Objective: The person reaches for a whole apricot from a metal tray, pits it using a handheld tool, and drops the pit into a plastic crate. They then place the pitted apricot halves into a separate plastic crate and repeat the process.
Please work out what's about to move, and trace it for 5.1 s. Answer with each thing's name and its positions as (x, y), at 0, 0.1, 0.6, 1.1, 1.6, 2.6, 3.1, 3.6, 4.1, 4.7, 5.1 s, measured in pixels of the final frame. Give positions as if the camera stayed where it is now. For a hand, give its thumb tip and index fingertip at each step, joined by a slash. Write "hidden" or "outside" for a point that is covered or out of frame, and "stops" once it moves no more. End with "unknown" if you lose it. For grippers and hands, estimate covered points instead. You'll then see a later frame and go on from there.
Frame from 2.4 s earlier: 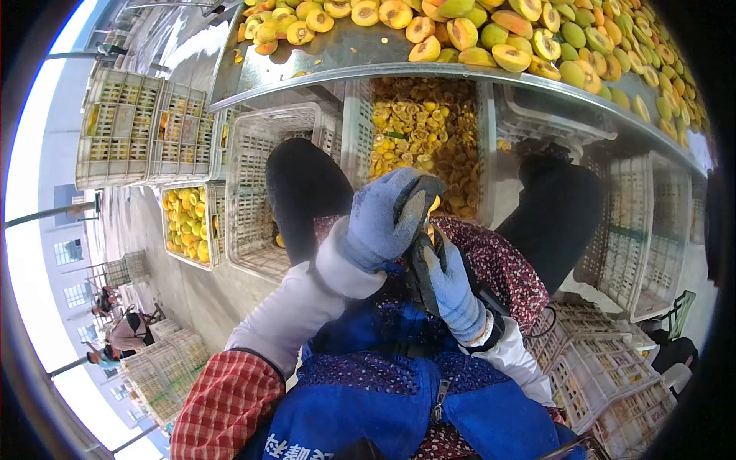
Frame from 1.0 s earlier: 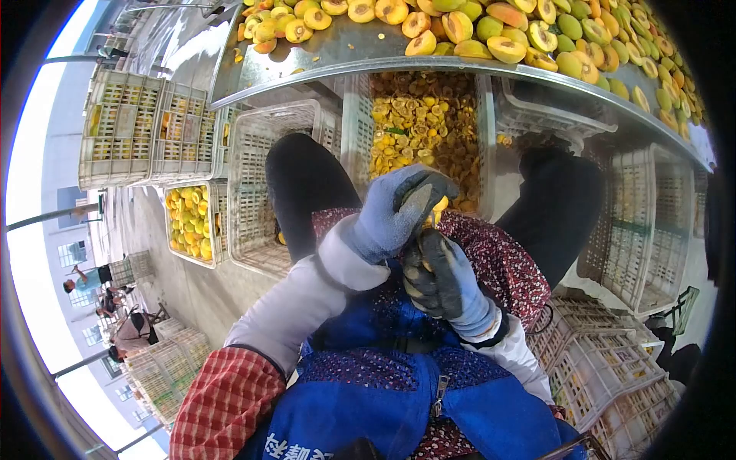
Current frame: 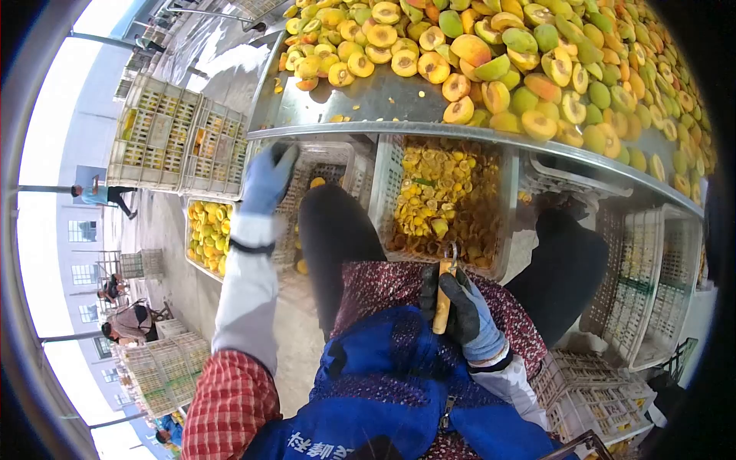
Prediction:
wooden-handled pitting tool: (444, 287) (450, 281) (464, 265) (462, 263) (484, 253) (436, 290) (438, 300) (437, 310) (434, 307) (434, 312) (443, 287)
yellow apricot half: hidden hidden hidden (405, 112) (452, 156) (426, 273) (430, 275) (433, 273) (437, 266) (275, 214) hidden
yellow-orange apricot half: (405, 63) (405, 63) (405, 63) (417, 75) (426, 93) stops
left hand: (295, 149)/(291, 151) (340, 97)/(325, 89) (386, 102)/(376, 99) (418, 96)/(397, 85) (443, 147)/(446, 142) (425, 256)/(436, 247) (435, 268)/(432, 265) (451, 271)/(450, 257) (432, 249)/(438, 238) (287, 209)/(281, 198) (439, 204)/(432, 192)
right hand: (448, 275)/(432, 275) (452, 270)/(436, 272) (471, 250)/(451, 256) (468, 247)/(451, 249) (473, 257)/(483, 235) (432, 308)/(447, 288) (428, 318)/(450, 288) (447, 303)/(430, 320) (444, 288)/(427, 313) (441, 289)/(420, 306) (442, 275)/(425, 288)

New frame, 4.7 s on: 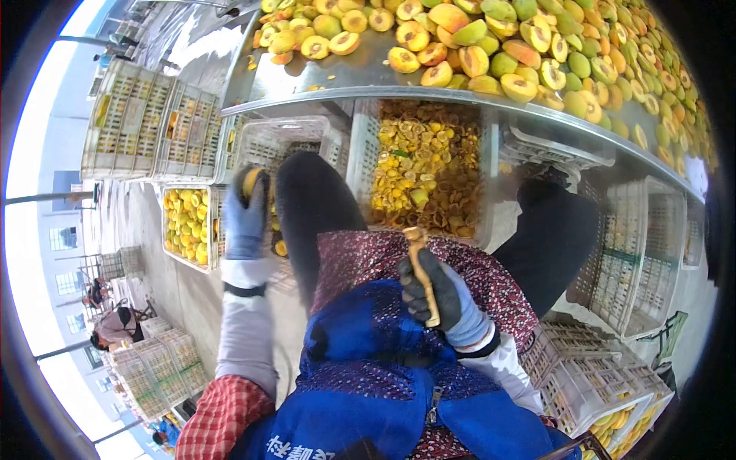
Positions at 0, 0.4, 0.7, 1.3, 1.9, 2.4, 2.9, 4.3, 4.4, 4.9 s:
wooden-handled pitting tool: (422, 276) (429, 249) (455, 240) (469, 245) (455, 215) (407, 240) (415, 254) (440, 262) (443, 252) (477, 216)
yellow-orange apricot half: (403, 60) (403, 60) (403, 60) (398, 62) (404, 182) (398, 222) (399, 220) (242, 182) hidden hidden
left hand: (262, 177)/(256, 167) (418, 171)/(410, 160) (419, 203)/(419, 194) (403, 63)/(377, 48) (406, 164)/(409, 162) (392, 201)/(400, 190) (419, 218)/(423, 201) (250, 172)/(237, 170) (277, 148)/(263, 140) (444, 84)/(431, 61)
right hand: (429, 251)/(406, 270) (428, 236)/(411, 252) (453, 228)/(438, 237) (472, 234)/(460, 236) (450, 213)/(440, 214) (400, 259)/(414, 239) (419, 264)/(400, 263) (451, 236)/(428, 253) (453, 224)/(430, 242) (489, 197)/(464, 207)

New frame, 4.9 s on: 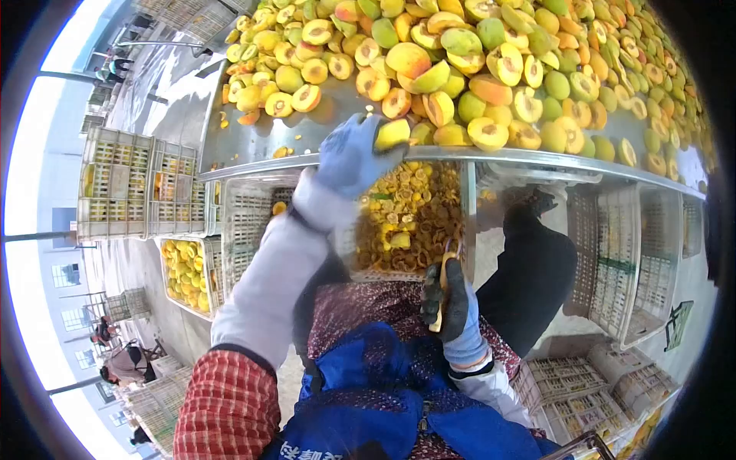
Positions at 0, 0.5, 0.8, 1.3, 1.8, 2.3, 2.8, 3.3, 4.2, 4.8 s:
wooden-handled pitting tool: (445, 282) (406, 290) (380, 310) (388, 328) (383, 337) (402, 318) (415, 285) (401, 280) (400, 323) (399, 340)
yellow-orange apricot half: (392, 135) (371, 268) (367, 298) (380, 317) (381, 303) (239, 271) hidden hidden hidden hidden
orange-skinned apricot half: (306, 98) (306, 98) (306, 98) (306, 98) (306, 98) (306, 98) (359, 111) (391, 259) (391, 295) (399, 298)
left hand: (403, 148)/(388, 124) (367, 271)/(356, 237) (341, 282)/(364, 267) (372, 305)/(386, 298) (371, 281)/(386, 281) (234, 238)/(229, 232) (362, 116)/(357, 91) (386, 243)/(397, 234) (395, 299)/(406, 276) (407, 306)/(415, 287)
right hand: (457, 262)/(433, 273) (390, 295)/(383, 289) (383, 331)/(394, 311) (375, 346)/(387, 329) (391, 321)/(376, 353) (412, 293)/(392, 319) (425, 264)/(406, 281) (406, 301)/(416, 277) (404, 329)/(388, 328) (412, 323)/(394, 351)

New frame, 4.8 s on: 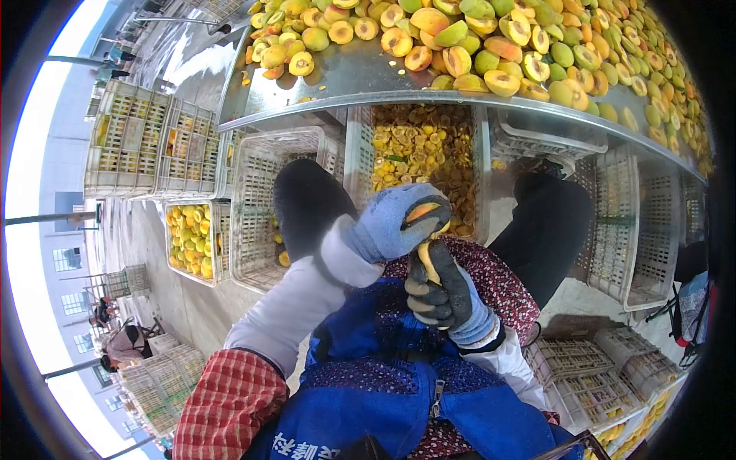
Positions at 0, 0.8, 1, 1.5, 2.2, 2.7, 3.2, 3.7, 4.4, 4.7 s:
wooden-handled pitting tool: (428, 262) (423, 232) (431, 219) (432, 189) (447, 190) (414, 232) (427, 244) (426, 253) (447, 221) (421, 239)
yellow apricot half: (301, 63) (301, 63) (304, 58) (329, 87) (412, 198) (408, 212) (427, 216) (413, 222) (405, 236) (406, 224)
left hand: (437, 223)/(444, 203) (283, 86)/(273, 92) (312, 64)/(296, 51) (353, 94)/(352, 67) (391, 184)/(411, 165) (388, 195)/(398, 180) (409, 202)/(418, 191) (420, 215)/(426, 206) (412, 217)/(424, 203) (387, 199)/(406, 191)
right hand: (441, 243)/(423, 275) (429, 207)/(412, 235) (438, 198)/(421, 223) (432, 184)/(420, 203) (433, 202)/(429, 198) (409, 256)/(423, 240) (416, 264)/(434, 234) (410, 270)/(424, 242) (430, 237)/(440, 204) (420, 264)/(431, 235)

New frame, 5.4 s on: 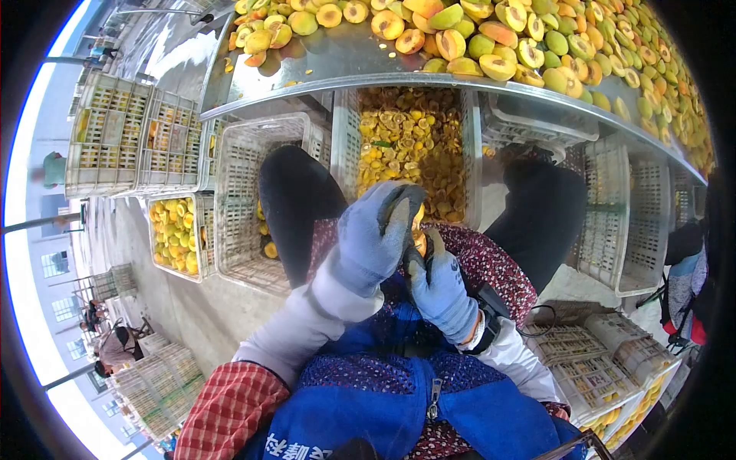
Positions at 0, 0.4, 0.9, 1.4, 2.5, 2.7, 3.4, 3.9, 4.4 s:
wooden-handled pitting tool: (420, 242) (431, 236) (413, 258) (400, 253) (418, 259) (427, 244) (430, 204) (441, 204) (453, 216)
yellow apricot half: (416, 215) (415, 207) (414, 215) (398, 221) (248, 211) hidden hidden hidden hidden
orange-skinned apricot half: hidden hidden hidden hidden hidden hidden hidden (334, 60) (437, 162)
left hand: (405, 202)/(412, 190) (430, 207)/(435, 188) (410, 202)/(414, 191) (386, 195)/(400, 194) (239, 200)/(239, 196) (216, 182)/(215, 182) (328, 17)/(306, 1) (346, 70)/(336, 49) (409, 199)/(430, 153)
right hand: (409, 264)/(423, 226) (432, 246)/(414, 243) (421, 233)/(401, 262) (413, 237)/(395, 267) (425, 230)/(405, 251) (433, 218)/(410, 238) (438, 182)/(422, 197) (450, 180)/(430, 192) (466, 170)/(437, 178)

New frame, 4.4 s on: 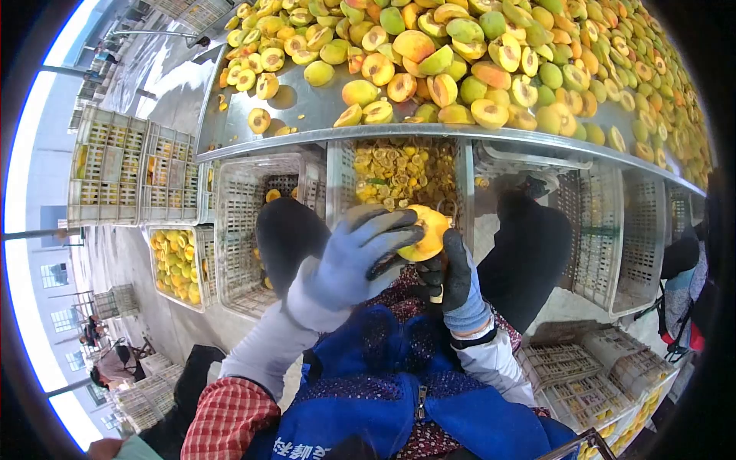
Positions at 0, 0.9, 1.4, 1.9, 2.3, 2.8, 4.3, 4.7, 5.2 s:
wooden-handled pitting tool: (439, 276) (418, 269) (417, 290) (397, 289) (404, 298) (409, 308) (443, 248) (407, 239) (401, 273)
orange-skinned apricot half: (423, 232) (382, 264) (367, 267) (371, 275) (385, 273) (409, 272) hidden hidden hidden
yellow apricot half: (348, 116) (348, 116) (348, 116) (348, 116) (348, 116) (348, 116) (366, 120) (365, 229) (366, 264)
left hand: (397, 265)/(416, 228) (389, 263)/(379, 240) (351, 259)/(364, 235) (373, 267)/(374, 249) (401, 270)/(396, 251) (410, 262)/(420, 250) (381, 144)/(362, 109) (378, 233)/(367, 206) (358, 239)/(377, 231)
right hand: (452, 233)/(426, 238) (402, 284)/(415, 262) (408, 308)/(411, 276) (390, 312)/(405, 289) (395, 311)/(403, 284) (419, 292)/(402, 318) (451, 245)/(426, 261) (399, 245)/(398, 237) (398, 287)/(403, 266)

